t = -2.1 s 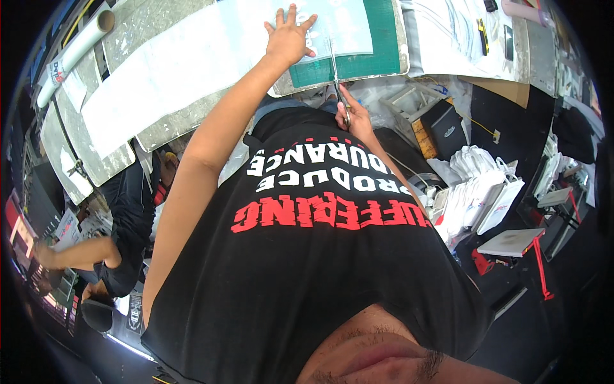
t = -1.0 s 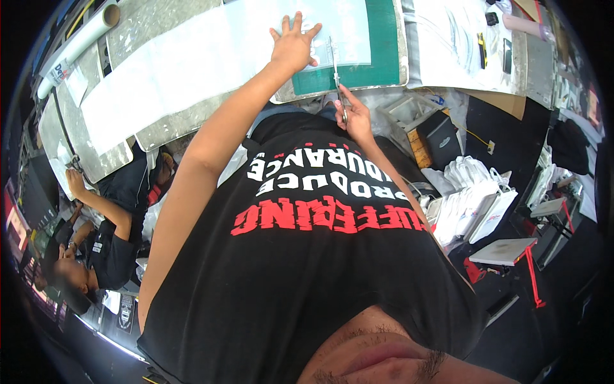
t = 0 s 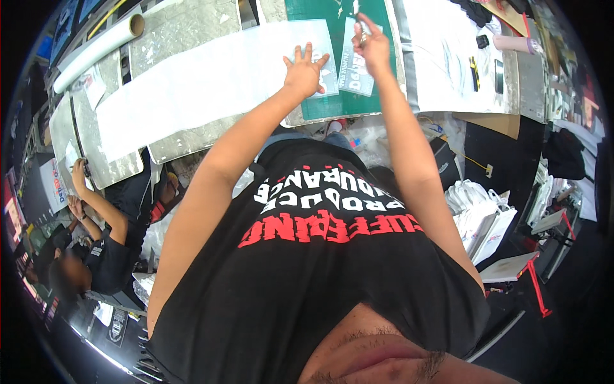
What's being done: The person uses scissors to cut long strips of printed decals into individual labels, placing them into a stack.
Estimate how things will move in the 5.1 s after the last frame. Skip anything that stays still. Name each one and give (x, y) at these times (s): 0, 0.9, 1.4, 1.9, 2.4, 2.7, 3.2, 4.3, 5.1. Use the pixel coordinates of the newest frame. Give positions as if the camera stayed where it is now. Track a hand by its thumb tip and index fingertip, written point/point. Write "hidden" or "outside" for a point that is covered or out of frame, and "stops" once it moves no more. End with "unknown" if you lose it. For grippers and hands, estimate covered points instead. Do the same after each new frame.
metal scissors: (359, 21) (334, 137) (384, 116) (364, 128) (347, 138) (342, 137) (342, 136) (334, 125) (333, 121)
long white decal strip: (216, 79) (214, 83) (223, 73) (240, 74) (234, 81) (232, 77) (232, 79) (230, 81) (228, 84)
left hand: (321, 89)/(327, 55) (276, 102)/(273, 87) (295, 96)/(300, 86) (318, 99)/(319, 95) (311, 74)/(311, 50) (311, 77)/(312, 51) (313, 77)/(313, 51) (311, 76)/(307, 45) unknown
right hand: (355, 28)/(357, 20) (347, 157)/(339, 145) (388, 134)/(382, 122) (380, 151)/(370, 137) (355, 156)/(347, 145) (350, 157)/(345, 144) (349, 157)/(345, 143) (335, 146)/(335, 130) (332, 147)/(334, 130)

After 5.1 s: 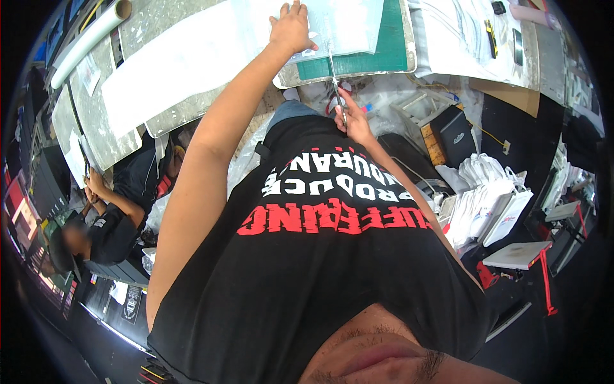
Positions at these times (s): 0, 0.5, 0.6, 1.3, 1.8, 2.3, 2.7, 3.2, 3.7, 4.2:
metal scissors: (335, 82) (336, 83) (336, 83) (335, 75) (333, 68) (332, 57) outside (381, 51) (419, 76) (372, 79)
long white decal strip: (220, 49) (218, 52) (218, 52) (217, 49) (216, 48) (216, 46) (206, 45) (205, 46) (214, 47) (216, 42)
cut decal label: hidden hidden hidden hidden hidden hidden (341, 1) (341, 1) (390, 13) (385, 25)
right hand: (334, 108)/(336, 91) (335, 108)/(338, 92) (335, 108)/(338, 92) (335, 99)/(337, 85) (333, 92)/(335, 78) (330, 76)/(334, 64) outside (376, 71)/(380, 62) (413, 94)/(415, 85) (381, 105)/(377, 90)

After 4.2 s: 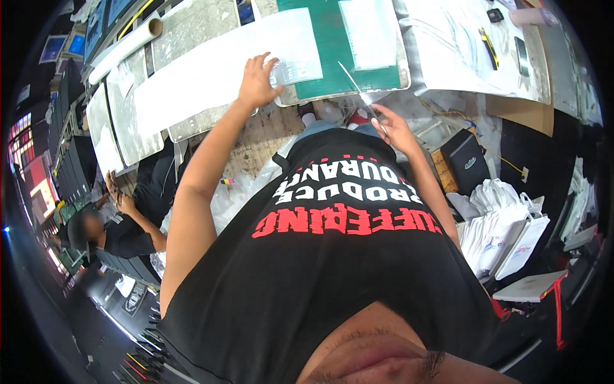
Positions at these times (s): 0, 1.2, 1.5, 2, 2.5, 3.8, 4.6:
metal scissors: (365, 97) (346, 115) (340, 117) (331, 108) (333, 114) (330, 104) (331, 105)
long white decal strip: (226, 65) (242, 65) (241, 68) (238, 68) (235, 73) stops
left hand: (278, 81)/(277, 59) (304, 55)/(300, 40) (302, 56)/(297, 34) (303, 57)/(298, 34) (305, 58)/(300, 38) (309, 68)/(297, 38) (309, 68)/(297, 38)
right hand: (372, 121)/(371, 108) (358, 138)/(355, 130) (348, 135)/(346, 129) (332, 128)/(335, 120) (341, 129)/(339, 128) (330, 123)/(333, 114) (328, 123)/(336, 111)

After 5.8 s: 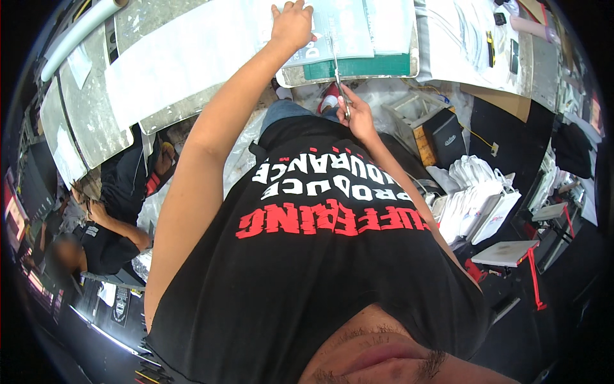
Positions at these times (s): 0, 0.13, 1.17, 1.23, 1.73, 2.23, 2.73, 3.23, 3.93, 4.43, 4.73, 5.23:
metal scissors: (338, 76) (337, 74) (332, 57) (332, 55) (381, 60) (424, 69) outside (413, 4) (404, 6) (414, 7) (437, 37) (376, 69)
long white decal strip: (221, 43) (220, 43) (212, 47) (212, 46) (210, 42) (219, 39) (219, 39) (219, 39) (219, 39) (219, 39) (217, 40) (190, 62)
cut decal label: (390, 25) (390, 25) (390, 25) (390, 25) (390, 25) (390, 25) (395, 13) hidden hidden hidden hidden hidden
cut decal label: hidden hidden (347, 22) (347, 22) (347, 22) (358, 12) (370, 7) (385, 13) (386, 14) (391, 12) (395, 17) (395, 17)
left hand: (311, 36)/(310, 7) (311, 36)/(311, 8) (313, 35)/(310, 9) (312, 36)/(308, 10) (313, 35)/(307, 9) (364, 56)/(343, 23) (370, 44)/(338, 16) (382, 44)/(359, 14) (373, 32)/(363, 9) (393, 38)/(374, 14) (277, 37)/(269, 37) (268, 57)/(269, 60)
right hand: (337, 100)/(339, 87) (336, 100)/(337, 88) (331, 73)/(331, 65) (331, 71)/(331, 64) outside (414, 84)/(419, 78) (401, 14)/(413, 13) (403, 22)/(415, 19) (404, 23)/(407, 20) (410, 24)/(417, 21) (430, 54)/(432, 51) (394, 94)/(396, 89)

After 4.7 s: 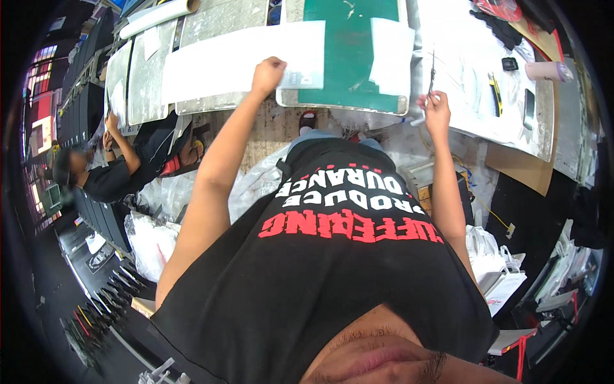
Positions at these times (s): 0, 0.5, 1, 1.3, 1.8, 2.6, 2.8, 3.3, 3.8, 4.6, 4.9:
metal scissors: (432, 77) (366, 105) (363, 133) (368, 141) (409, 172) (486, 225) (486, 226) (492, 202) (499, 200) (466, 199) (443, 177)
long white decal strip: (242, 60) (226, 73) (276, 59) (264, 65) (268, 60) stops
left hand: (285, 66)/(282, 66) (284, 86)/(284, 88) (306, 86)/(308, 89) (295, 85)/(297, 90) (338, 137)/(335, 139) (469, 160)/(466, 159) (469, 166)/(466, 165) (479, 148)/(476, 141) (483, 153)/(482, 147) (463, 135)/(463, 132) (418, 119)/(419, 118)
right hand: (424, 95)/(428, 93) (380, 130)/(383, 126) (365, 162)/(371, 149) (364, 171)/(373, 154) (386, 187)/(395, 180) (467, 228)/(470, 229) (473, 230)/(478, 230) (492, 206)/(489, 206) (498, 205)/(495, 205) (452, 203)/(454, 205) (425, 184)/(430, 183)

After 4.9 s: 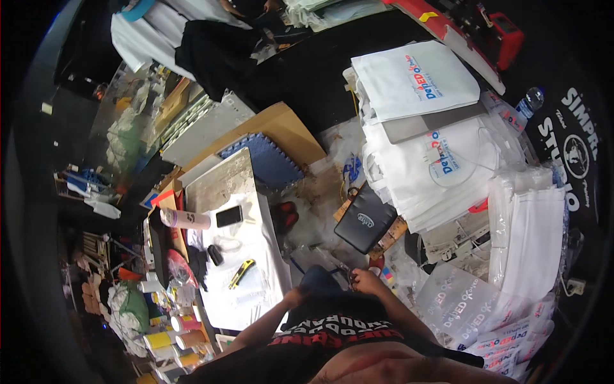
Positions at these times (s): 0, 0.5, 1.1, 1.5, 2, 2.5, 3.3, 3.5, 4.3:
metal scissors: (341, 266) (328, 297) (311, 334) (306, 356) (319, 370) (325, 370) (320, 368) (323, 369) (329, 370)
long white decal strip: outside outside outside outside outside outside (304, 381) (302, 383) (306, 379)
left hand: (309, 294)/(310, 287) (337, 326)/(337, 321) (340, 380)/(344, 378) outside (296, 375)/(281, 376) (298, 373)/(282, 373) (273, 371)/(267, 371) (277, 370)/(266, 371) (276, 370)/(274, 370)
right hand: (353, 284)/(352, 276) (356, 303)/(354, 299) (321, 337)/(315, 334) (313, 356)/(320, 350) (322, 372)/(335, 364) (334, 376)/(342, 366) (333, 375)/(336, 363) (335, 377)/(338, 364) (340, 376)/(343, 364)

